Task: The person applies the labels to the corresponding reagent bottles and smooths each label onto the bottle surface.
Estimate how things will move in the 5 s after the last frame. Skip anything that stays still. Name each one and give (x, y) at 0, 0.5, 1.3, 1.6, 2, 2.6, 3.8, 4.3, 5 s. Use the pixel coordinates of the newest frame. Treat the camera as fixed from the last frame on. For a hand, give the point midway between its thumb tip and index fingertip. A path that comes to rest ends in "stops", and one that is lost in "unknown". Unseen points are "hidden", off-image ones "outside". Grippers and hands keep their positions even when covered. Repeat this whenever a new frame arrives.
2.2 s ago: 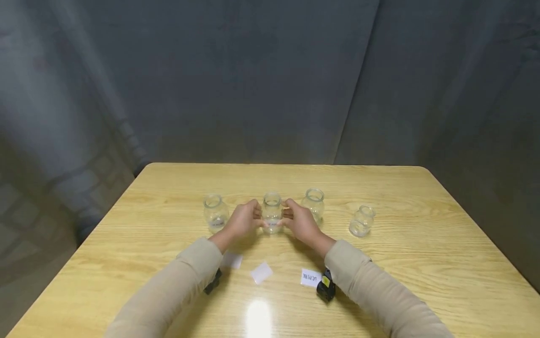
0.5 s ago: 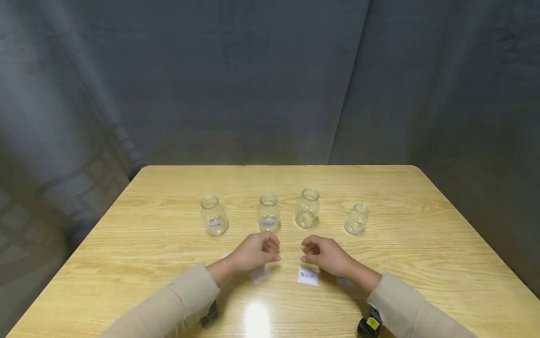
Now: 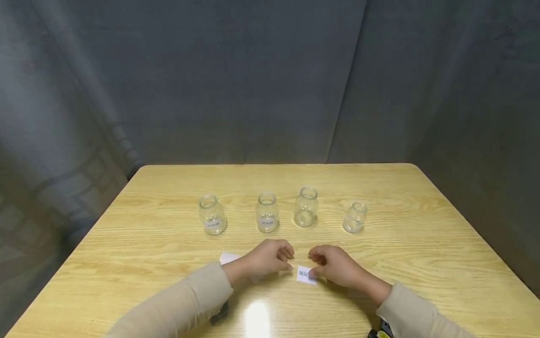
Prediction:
white printed label: (306, 275) (307, 274) (308, 274) (308, 275) (306, 261) (306, 240) (308, 237) (310, 241) (310, 248)
left hand: (297, 265) (302, 268) (308, 272) (306, 273) (304, 257) (302, 240) (303, 236) (303, 238) (303, 246)
right hand: (311, 268) (314, 276) (315, 278) (316, 273) (312, 258) (310, 249) (311, 235) (311, 238) (312, 245)

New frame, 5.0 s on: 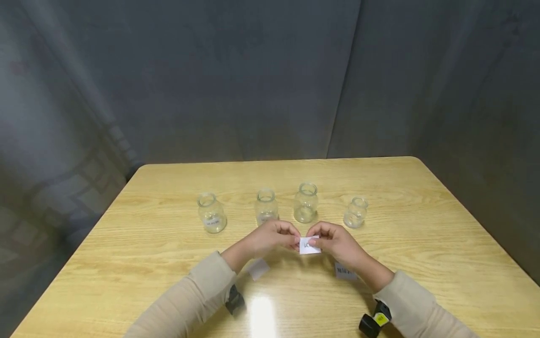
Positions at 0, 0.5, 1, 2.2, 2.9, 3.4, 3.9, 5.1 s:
blank white label backing paper: hidden hidden hidden (303, 250) (298, 251) (301, 251) (300, 254) (297, 266)
right hand: (312, 242) (310, 243) (316, 239) (309, 249) (308, 255) (316, 252) (325, 245) (320, 241)

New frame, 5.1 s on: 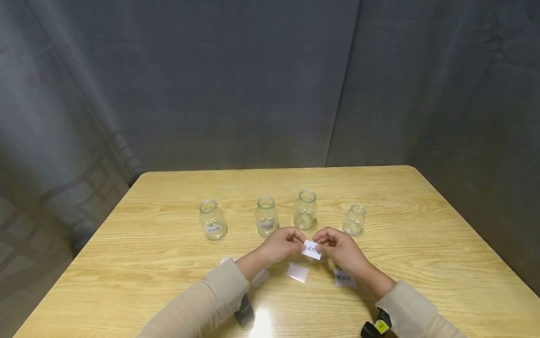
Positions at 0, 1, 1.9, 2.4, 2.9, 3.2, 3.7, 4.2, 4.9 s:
white printed label: (311, 250) (310, 234) (308, 224) (308, 221) (308, 221) (308, 221) (308, 221) stops
left hand: (308, 248) (307, 234) (306, 226) (306, 223) (306, 222) (306, 222) (305, 221) (308, 216) (306, 221)
right hand: (319, 246) (319, 234) (318, 224) (317, 221) (318, 222) (318, 221) (321, 211) (319, 216) (320, 220)

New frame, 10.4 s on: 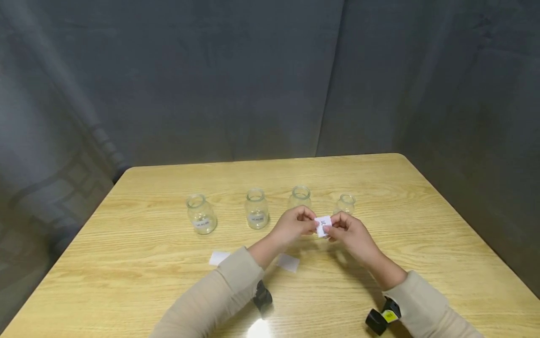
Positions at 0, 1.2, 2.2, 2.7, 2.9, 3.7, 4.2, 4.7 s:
white printed label: (324, 226) (323, 237) (319, 239) (320, 243) (323, 242) (328, 243) (335, 241) (333, 241)
blank white label backing paper: hidden hidden hidden (317, 245) (317, 243) (314, 243) (322, 258) (324, 264)
left hand: (322, 225) (317, 232) (323, 240) (320, 241) (317, 240) (314, 242) (324, 250) (331, 240)
right hand: (330, 229) (327, 232) (323, 244) (325, 245) (326, 244) (335, 244) (341, 241) (339, 238)

